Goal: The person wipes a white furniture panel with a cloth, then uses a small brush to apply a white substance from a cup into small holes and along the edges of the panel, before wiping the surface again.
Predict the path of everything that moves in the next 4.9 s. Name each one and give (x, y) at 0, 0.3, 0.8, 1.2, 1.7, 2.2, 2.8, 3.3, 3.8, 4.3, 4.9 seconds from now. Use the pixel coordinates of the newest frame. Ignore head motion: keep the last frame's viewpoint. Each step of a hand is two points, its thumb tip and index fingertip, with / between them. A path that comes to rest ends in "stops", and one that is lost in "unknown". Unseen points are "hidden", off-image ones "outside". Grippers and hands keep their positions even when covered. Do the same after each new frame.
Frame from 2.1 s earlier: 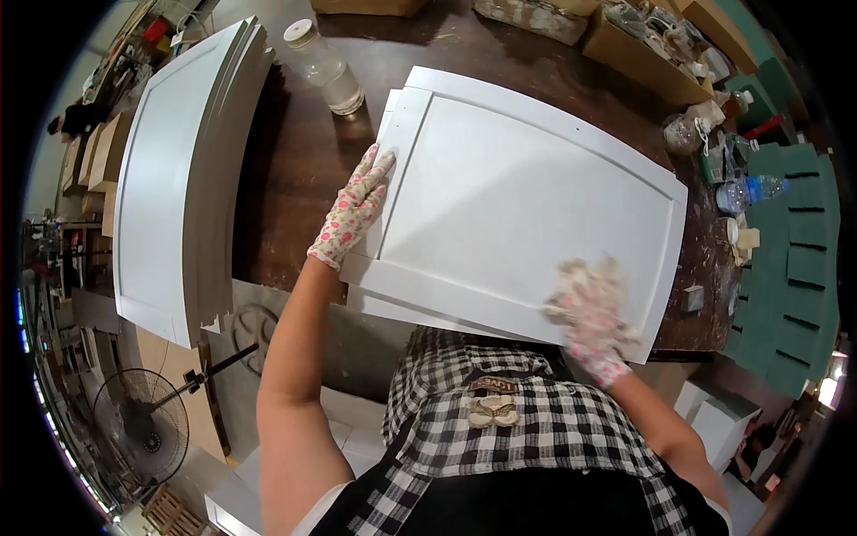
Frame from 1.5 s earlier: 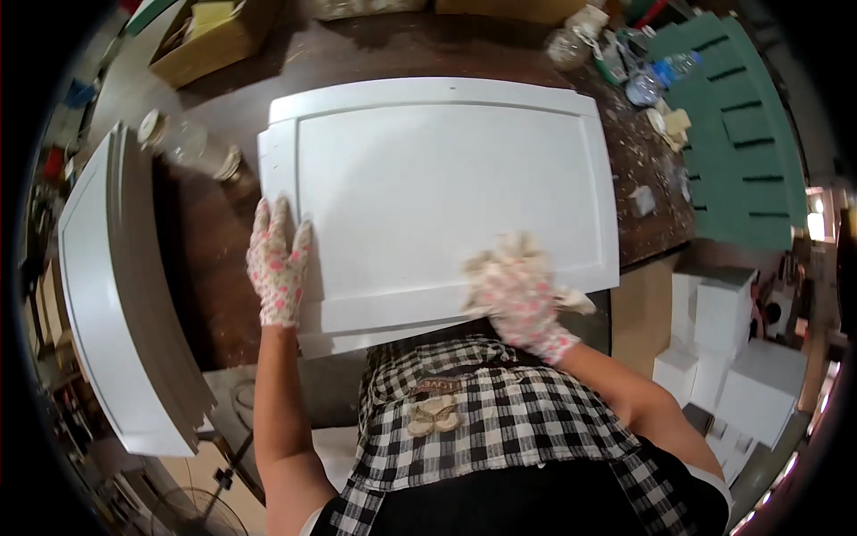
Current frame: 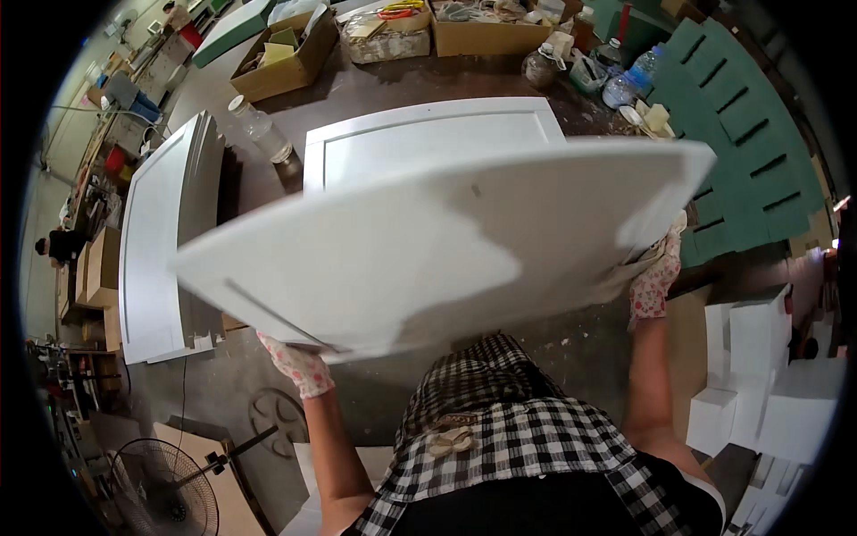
white furniture panel: (455, 248) (463, 395) (459, 346) (452, 198) (446, 190) stops
beige wiping cloth: (645, 257) (650, 302) (676, 225) (624, 228) (586, 175) (479, 88) (395, 118) (552, 148) (578, 195) (619, 214) (363, 250)
left hand: (258, 335)/(271, 315) (255, 355)/(271, 347) (191, 296)/(212, 312) (238, 237)/(264, 231) (312, 203)/(298, 199) (347, 208)/(314, 184) (335, 217)/(307, 191) (314, 217)/(299, 188) (299, 215)/(287, 190) (304, 213)/(292, 188) (319, 198)/(320, 178)
right hand: (671, 230)/(663, 218) (653, 289)/(650, 276) (690, 234)/(680, 217) (653, 165)/(642, 159) (580, 123)/(582, 120) (472, 76)/(462, 83) (393, 130)/(389, 113) (546, 164)/(541, 141) (577, 213)/(569, 204) (616, 220)/(611, 209) (357, 284)/(337, 265)

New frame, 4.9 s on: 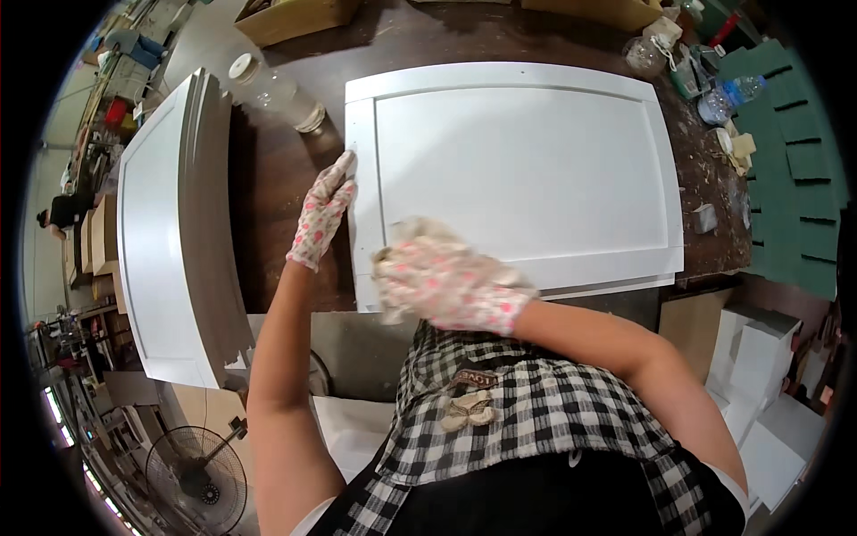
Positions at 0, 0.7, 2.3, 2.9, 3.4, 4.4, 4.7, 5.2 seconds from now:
white furniture panel: (516, 174) (523, 181) (542, 167) stops
beige wiping cloth: (412, 265) (670, 253) (587, 234) (600, 240) (597, 243) (601, 240) (605, 238) (608, 231)
pale yellow block: (743, 145) (743, 145) (735, 138) (665, 91) (659, 102) (658, 108) (660, 88) (659, 79)
left hand: (351, 183)/(351, 154) (346, 184)/(341, 160) (597, 260)/(604, 233) (607, 266)/(617, 235) (605, 272)/(617, 237) (611, 269)/(621, 238) (616, 261)/(624, 236) (611, 259)/(626, 226)
right hand: (404, 308)/(380, 283) (669, 271)/(678, 257) (734, 138)/(740, 134) (659, 104)/(664, 82) (653, 111)/(658, 86) (653, 117)/(654, 95) (657, 94)/(662, 74) (653, 84)/(662, 67)

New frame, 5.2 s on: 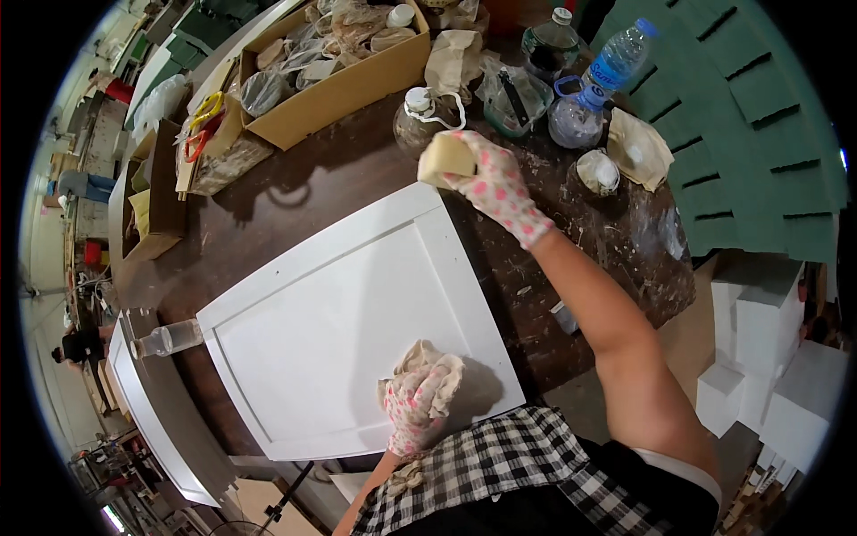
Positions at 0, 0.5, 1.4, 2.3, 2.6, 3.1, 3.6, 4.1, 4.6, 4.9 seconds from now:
beige wiping cloth: (426, 375) (418, 370) (416, 362) (418, 360) (418, 358) (425, 369) (407, 349) (427, 224) (497, 348) (512, 406)
pale yellow block: (446, 159) (533, 357) (537, 375) (538, 386) (527, 367) (436, 147) (478, 298) (450, 396) (575, 377) (527, 308)
left hand: (442, 394)/(442, 367) (436, 386)/(433, 364) (427, 378)/(427, 356) (435, 377)/(431, 352) (437, 377)/(426, 352) (442, 387)/(438, 366) (399, 359)/(393, 339) (449, 267)/(466, 229) (505, 399)/(524, 364) (508, 440)/(539, 439)
right hand: (438, 173)/(445, 137) (532, 369)/(520, 335) (538, 387)/(531, 358) (546, 394)/(531, 370) (530, 378)/(523, 346) (431, 157)/(443, 126) (469, 316)/(474, 266) (441, 412)/(453, 369) (582, 391)/(599, 349) (512, 323)/(532, 280)

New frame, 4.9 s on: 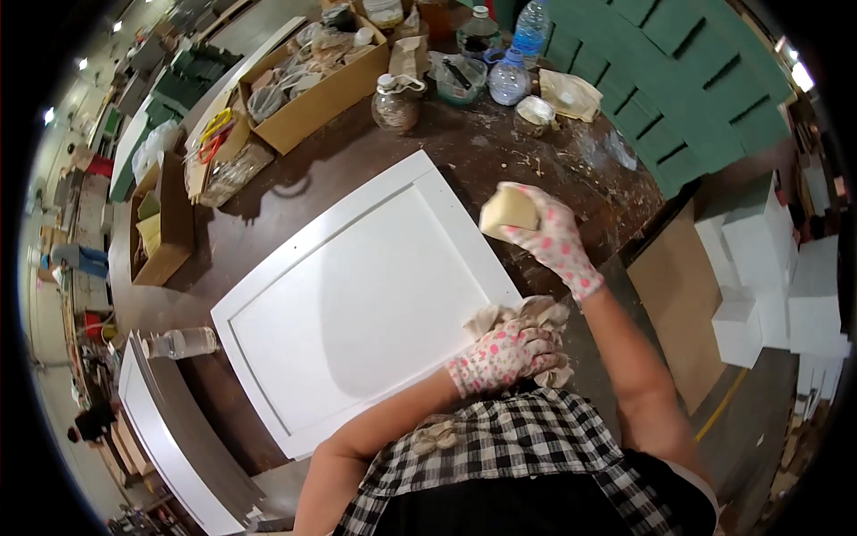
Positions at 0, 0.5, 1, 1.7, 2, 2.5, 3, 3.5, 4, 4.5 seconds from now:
white furniture panel: (364, 301) (364, 301) (364, 301) (364, 301) (364, 301) (364, 301) (364, 301) (367, 328) (357, 325) (390, 306)
beige wiping cloth: (528, 332) (360, 341) (366, 339) (366, 337) (442, 295) (440, 223) (255, 271) (252, 323) (273, 395) (326, 390)
pale yellow block: (509, 213) (437, 224) (442, 230) (507, 290) (524, 346) (501, 347) (508, 356) (482, 400) (531, 359) (569, 319)
left hand: (534, 371)/(565, 359) (379, 362)/(365, 345) (379, 364)/(376, 338) (385, 363)/(379, 335) (458, 335)/(462, 293) (459, 250)/(455, 208) (273, 278)/(258, 261) (264, 326)/(248, 307) (284, 388)/(267, 378) (342, 388)/(318, 371)
right hand: (500, 229)/(506, 189) (451, 231)/(428, 211) (447, 240)/(439, 219) (511, 317)/(497, 284) (526, 360)/(508, 328) (505, 359)/(490, 329) (520, 359)/(496, 337) (483, 406)/(472, 381) (536, 362)/(524, 339) (566, 330)/(578, 295)

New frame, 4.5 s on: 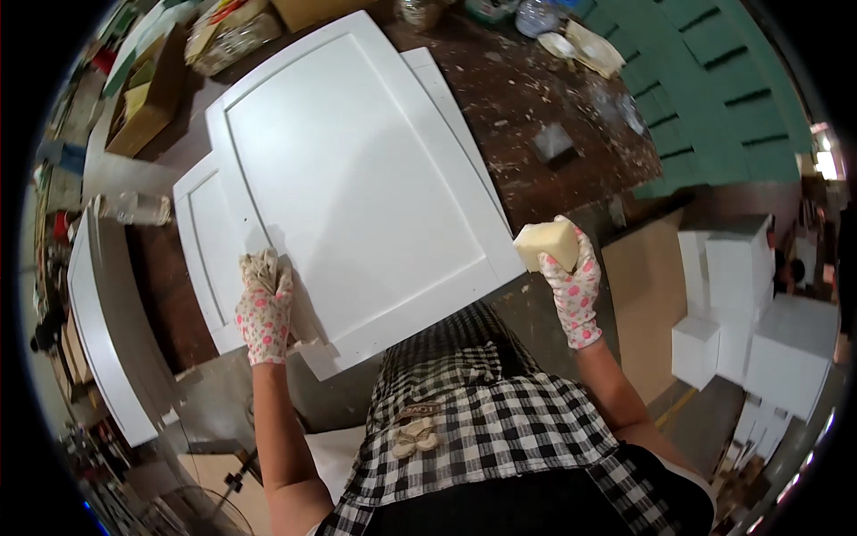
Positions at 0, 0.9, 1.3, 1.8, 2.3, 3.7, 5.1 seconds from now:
white furniture panel: (355, 201) (369, 182) (372, 185) (370, 186) (374, 191) (378, 183) (352, 190)
beige wiping cloth: (265, 275) (284, 267) (292, 264) (288, 267) (289, 272) (300, 266) (344, 338)
pale yellow block: (546, 245) (387, 364) (380, 370) (498, 301) (461, 274) (516, 221) (427, 149)
left hand: (283, 274)/(261, 253) (304, 284)/(274, 253) (305, 287)/(279, 249) (302, 296)/(279, 260) (303, 294)/(278, 260) (316, 296)/(288, 256) (370, 365)/(354, 329)
right hand: (542, 255)/(560, 223) (377, 376)/(390, 341) (378, 381)/(385, 349) (484, 307)/(509, 283) (446, 284)/(466, 255) (503, 229)/(519, 206) (421, 157)/(424, 128)

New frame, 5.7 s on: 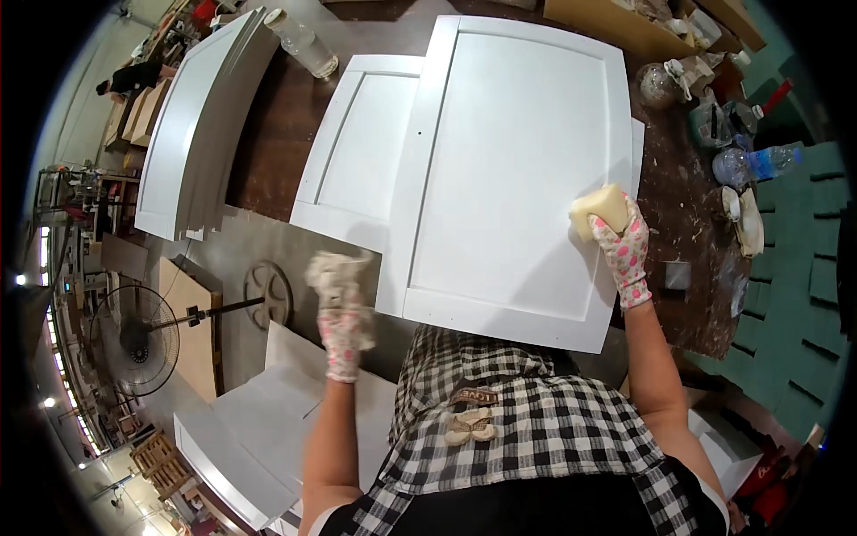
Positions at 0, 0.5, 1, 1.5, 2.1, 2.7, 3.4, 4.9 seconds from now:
white furniture panel: (512, 174) (490, 161) (450, 155) (464, 151) (494, 187) (486, 177) (495, 192) (495, 192)
beige wiping cloth: (339, 277) (310, 235) (297, 157) (301, 128) (383, 85) (359, 66) (469, 75) (468, 74)
pale yellow block: (599, 212) (589, 203) (554, 89) (572, 51) (638, 224) (658, 224) (759, 226) (776, 189)
round brown bottle with white cap: (659, 84) (659, 84) (659, 84) (659, 84) (659, 84) (659, 84) (659, 84) (660, 44)
left hand: (355, 302)/(344, 284) (323, 237)/(308, 219) (292, 164)/(284, 151) (308, 136)/(302, 121) (388, 89)/(395, 74) (383, 69)/(390, 57) (481, 84)/(481, 57) (494, 89)/(492, 59)
right hand: (591, 217)/(607, 193) (574, 210)/(593, 183) (556, 114)/(566, 97) (595, 68)/(594, 75) (634, 237)/(653, 224) (652, 241)/(666, 234) (745, 227)/(761, 232) (666, 34)/(676, 38)

